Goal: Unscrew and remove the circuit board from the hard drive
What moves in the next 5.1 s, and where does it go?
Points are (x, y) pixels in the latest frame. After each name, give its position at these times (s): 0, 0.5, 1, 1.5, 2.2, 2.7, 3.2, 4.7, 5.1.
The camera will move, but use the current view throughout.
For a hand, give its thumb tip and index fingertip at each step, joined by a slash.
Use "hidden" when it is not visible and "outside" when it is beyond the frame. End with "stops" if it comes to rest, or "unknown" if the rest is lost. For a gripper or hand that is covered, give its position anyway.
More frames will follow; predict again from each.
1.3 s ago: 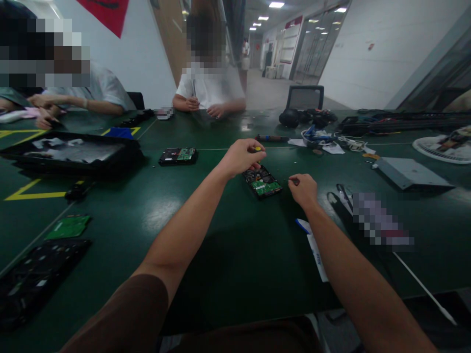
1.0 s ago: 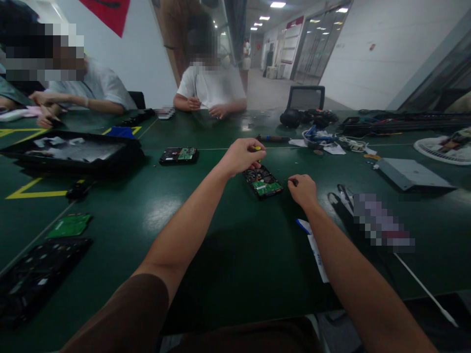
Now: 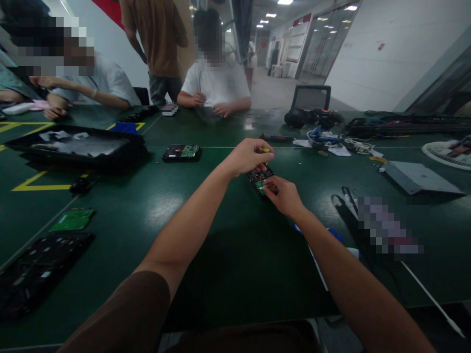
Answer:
left hand: (275, 157)/(275, 155) (274, 157)/(274, 156) (276, 158)/(275, 156) (275, 157)/(274, 156) (275, 156)/(274, 156) (267, 150)/(266, 151) (268, 156)/(267, 158) (265, 150)/(264, 153) (265, 151)/(264, 154)
right hand: (266, 188)/(264, 185) (268, 186)/(265, 185) (265, 189)/(263, 189) (265, 188)/(264, 188) (264, 189)/(263, 189) (281, 180)/(281, 177) (282, 181)/(282, 179) (271, 185)/(278, 182) (270, 185)/(277, 183)

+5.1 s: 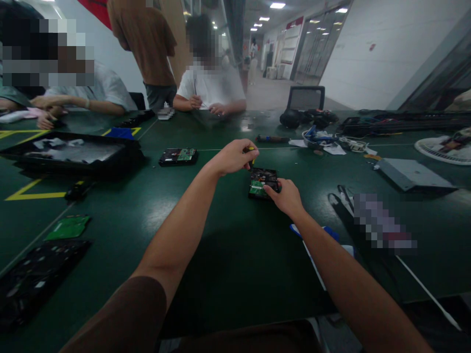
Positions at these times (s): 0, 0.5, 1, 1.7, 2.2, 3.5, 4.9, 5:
yellow and black screwdriver: (250, 153) (251, 153) (252, 153) (251, 153) (252, 153) (257, 162) stops
left hand: (259, 153)/(258, 155) (260, 154)/(259, 156) (261, 155)/(261, 156) (261, 154)/(259, 155) (260, 155)/(261, 155) (266, 154)/(267, 154) stops

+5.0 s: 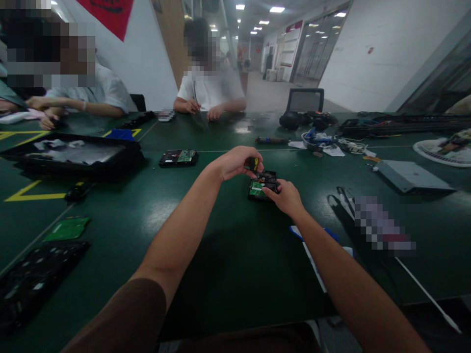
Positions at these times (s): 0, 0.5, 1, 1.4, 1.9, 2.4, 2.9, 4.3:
right hand: (265, 188)/(274, 183) (265, 188)/(272, 184) (265, 188)/(272, 184) (266, 188)/(271, 185) (267, 185)/(264, 186) (264, 190)/(262, 190) stops

